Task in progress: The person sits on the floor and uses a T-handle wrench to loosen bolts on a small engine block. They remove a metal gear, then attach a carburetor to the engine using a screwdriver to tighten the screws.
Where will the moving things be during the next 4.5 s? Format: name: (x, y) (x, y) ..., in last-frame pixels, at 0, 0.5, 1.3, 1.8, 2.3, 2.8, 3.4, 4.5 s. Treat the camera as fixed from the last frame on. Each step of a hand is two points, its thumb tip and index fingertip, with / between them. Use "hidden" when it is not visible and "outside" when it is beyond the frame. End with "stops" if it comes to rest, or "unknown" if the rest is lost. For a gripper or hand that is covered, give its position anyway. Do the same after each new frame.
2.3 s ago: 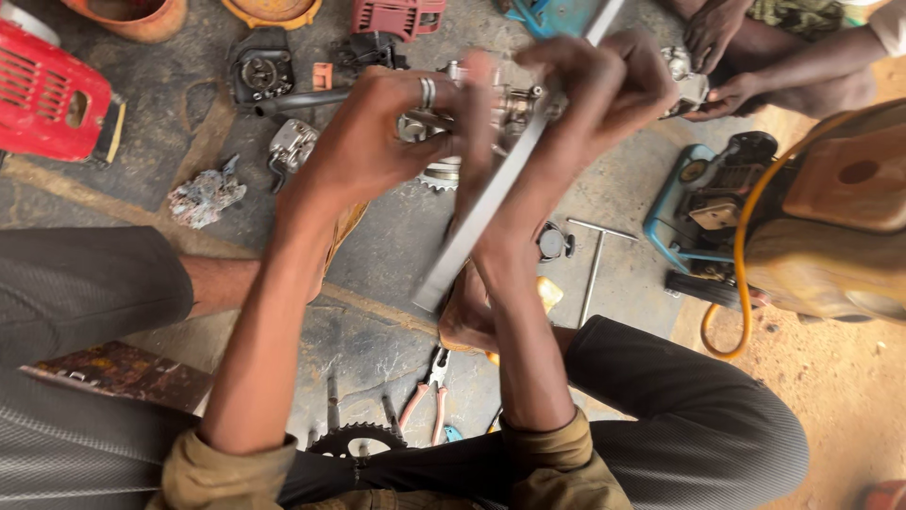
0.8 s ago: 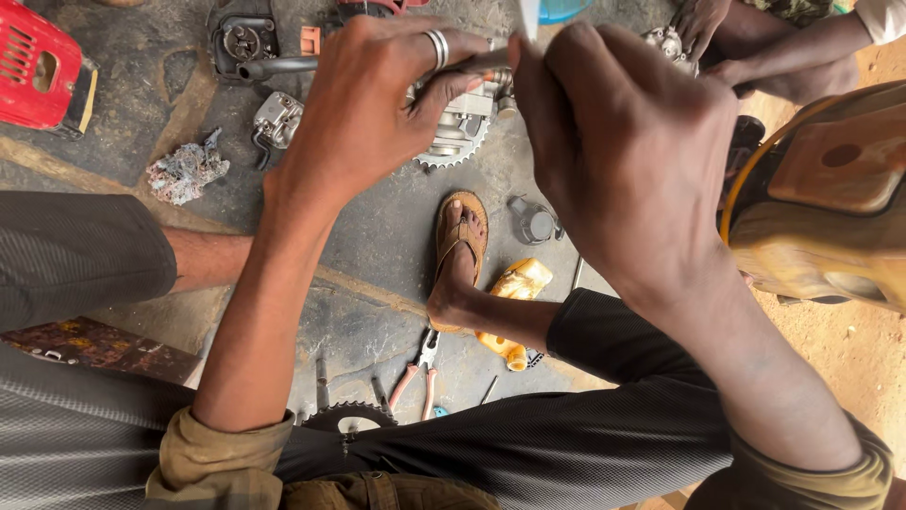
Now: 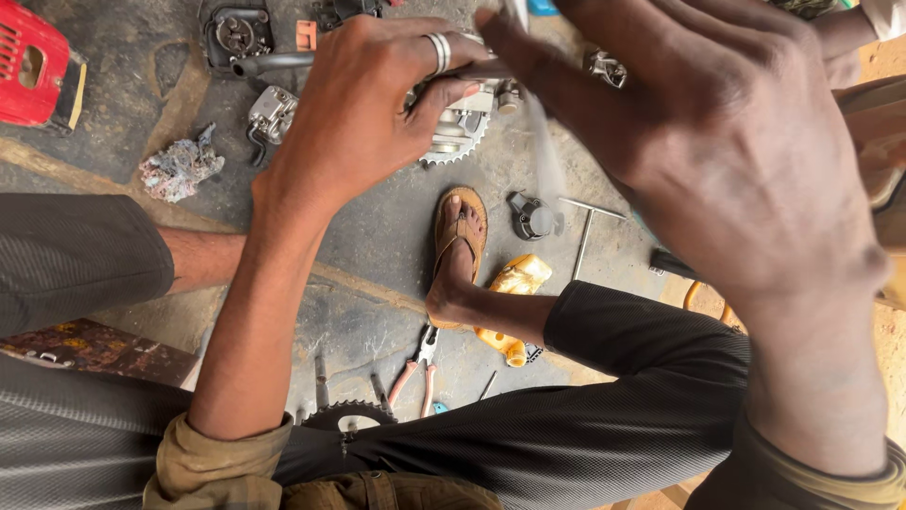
long steel T-handle socket wrench: (510, 67) (501, 57) (508, 71) (497, 65) (505, 89) (483, 99) (460, 102) (812, 47)
left hand: (466, 85)/(475, 55) (468, 86)/(472, 58) (452, 88)/(472, 63) (444, 81)/(466, 57) (441, 94)/(463, 68) (435, 97)/(458, 76) (420, 87)/(442, 63) (503, 124)/(514, 56)
right hand: (560, 84)/(523, 44) (541, 109)/(545, 89) (537, 92)/(596, 113) (517, 16)/(579, 95) (590, 103)/(540, 62) (481, 74)/(560, 130) (514, 100)/(505, 82) (631, 184)/(675, 65)

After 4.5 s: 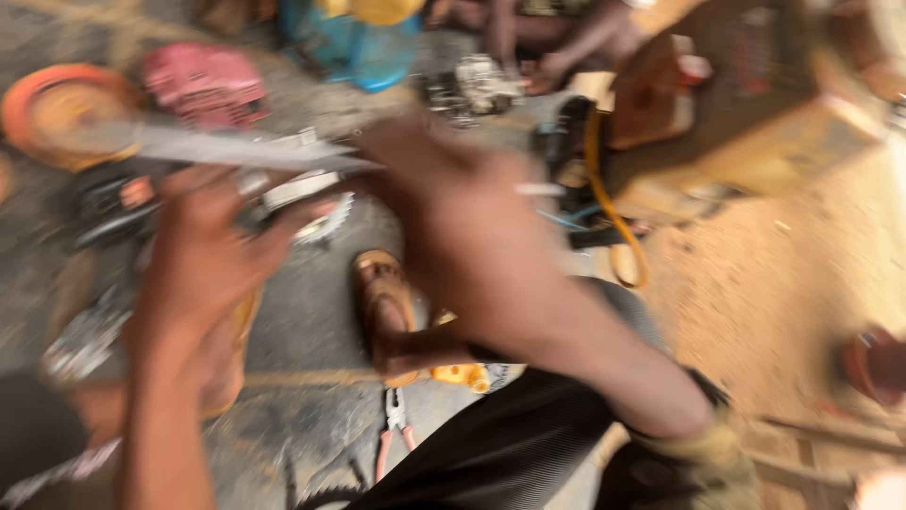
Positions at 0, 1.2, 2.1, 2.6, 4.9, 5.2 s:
long steel T-handle socket wrench: (311, 156) (564, 439) (525, 373) (492, 317) stops
metal pump assembly with orange bar: (294, 184) (294, 184) (294, 184) (261, 188) outside outside
right hand: (405, 231)/(361, 153) (591, 489)/(589, 488) (500, 309)/(503, 290) (365, 230)/(327, 162) (226, 58)/(206, 9) (275, 133)/(266, 104)

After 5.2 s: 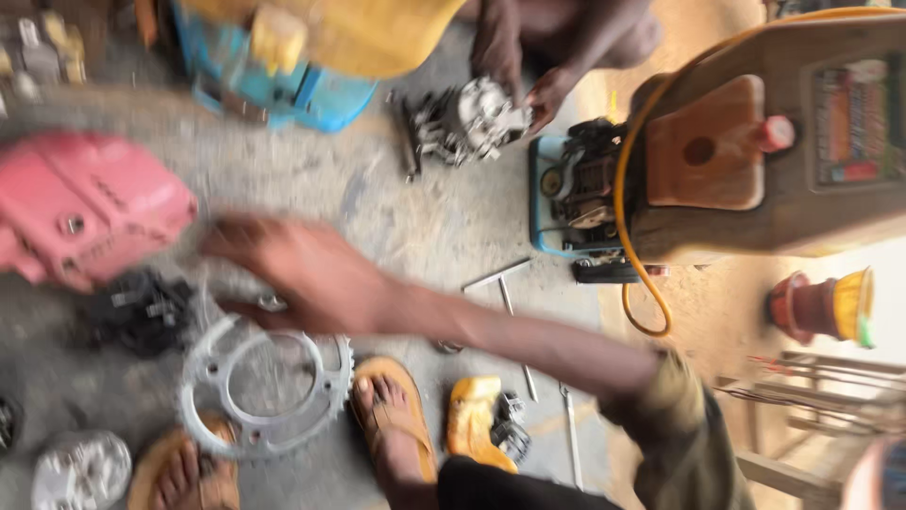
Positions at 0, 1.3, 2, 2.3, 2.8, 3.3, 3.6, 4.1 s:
silver sprocket stand with legs: (266, 375) (281, 221) (245, 174) (269, 191) (269, 191) (263, 194) (253, 192) (173, 155)
small black plastic engine shroud: (139, 312) (139, 312) (139, 312) (139, 312) (151, 321) (151, 328) (163, 316) (178, 324)
left hand: (84, 342)/(38, 291) (202, 206)/(215, 204) (156, 162)/(163, 166) (158, 216)/(128, 185) (200, 314)/(189, 303) (167, 331)/(159, 322) (177, 316)/(166, 308) (184, 331)/(171, 320)
right hand: (230, 298)/(199, 255) (359, 232)/(365, 192) (375, 340)/(369, 329) (370, 349)/(365, 337) (363, 339)/(357, 322) (336, 224)/(327, 209) (326, 227)/(313, 207) (255, 199)/(276, 170)

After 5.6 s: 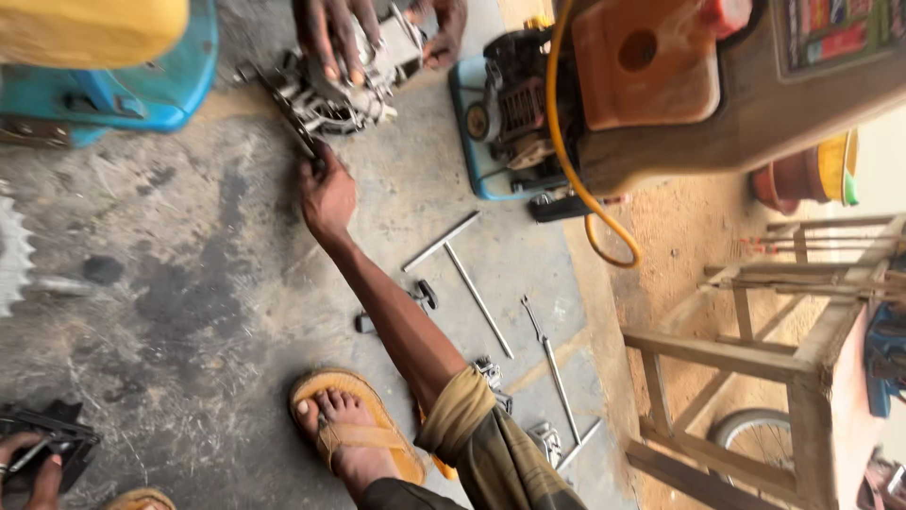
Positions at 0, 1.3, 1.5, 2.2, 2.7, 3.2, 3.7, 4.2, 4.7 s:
small black plastic engine shroud: (45, 446) (32, 425) (20, 426) (49, 421) stops
small silver engine block: (344, 82) (235, 266) (191, 336) (166, 366) (182, 356) (204, 323) (194, 327) stops
left hand: (74, 419)/(58, 413) (30, 434)/(19, 417) (14, 436)/outside (158, 420)/(81, 386) (221, 445)/(113, 378) (238, 385)/(157, 347) (193, 459)/(151, 425) outside outside
right hand: (307, 156)/(318, 132) (291, 360)/(280, 340) (290, 401)/(271, 385) (243, 337)/(250, 289) (174, 374)/(184, 256) (227, 409)/(207, 342) (287, 413)/(268, 367) (271, 407)/(253, 405) (266, 425)/(244, 419)

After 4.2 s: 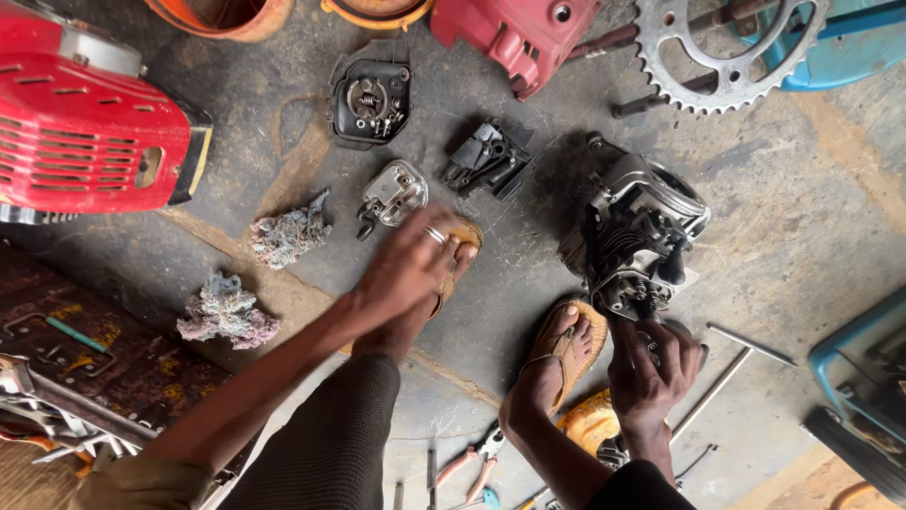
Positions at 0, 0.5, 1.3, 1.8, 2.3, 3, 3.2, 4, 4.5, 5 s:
silver valve cover with black hose: (395, 193) (405, 194) (466, 232) (583, 296) (683, 327) (664, 319) (665, 318) (662, 310) (666, 306) (672, 307)
left hand: (454, 247)/(452, 223) (420, 232)/(393, 159) (403, 245)/(469, 203) (518, 299)/(583, 251) (632, 367)/(694, 294) (606, 339)/(668, 304) (606, 335)/(661, 299) (600, 331)/(654, 291) (606, 336)/(647, 296) (613, 314)/(628, 317)
right hand: (614, 327)/(622, 317) (606, 334)/(619, 320) (621, 335)/(634, 327) (638, 341)/(652, 333) (647, 370)/(704, 323) (647, 348)/(675, 326) (649, 344)/(674, 324) (644, 337)/(666, 319) (654, 342)/(676, 332) (666, 333)/(675, 334)

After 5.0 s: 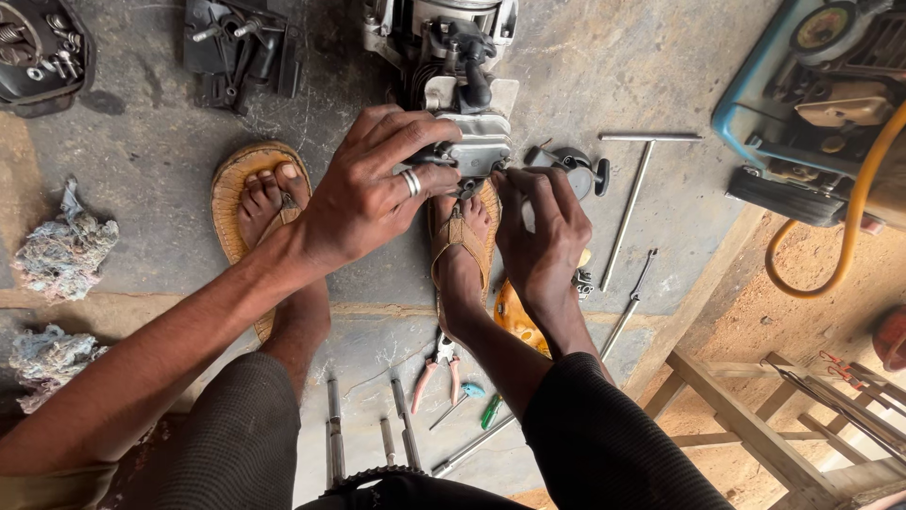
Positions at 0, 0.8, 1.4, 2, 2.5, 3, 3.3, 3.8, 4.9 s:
silver valve cover with black hose: (473, 147) (466, 146) (475, 140) (483, 143) (487, 162) (482, 154) (483, 157) (475, 140) (462, 150)
teal T-handle screwdriver: (470, 392) (470, 392) (470, 392) (470, 392) (470, 392) (480, 386) (630, 357) (647, 286) (569, 294)
left hand: (435, 186)/(449, 181) (438, 188)/(451, 181) (455, 184)/(461, 175) (456, 190)/(463, 175) (455, 187)/(459, 183) (465, 181)/(461, 174) (472, 193)/(462, 171) (500, 188)/(516, 175) (541, 246)/(540, 249)
right hand: (501, 177)/(508, 174) (500, 190)/(508, 173) (498, 166)/(518, 177) (558, 182)/(549, 212) (480, 234)/(485, 245) (465, 233)/(468, 208) (460, 237)/(463, 197) (466, 251)/(449, 253) (582, 323)/(592, 290)

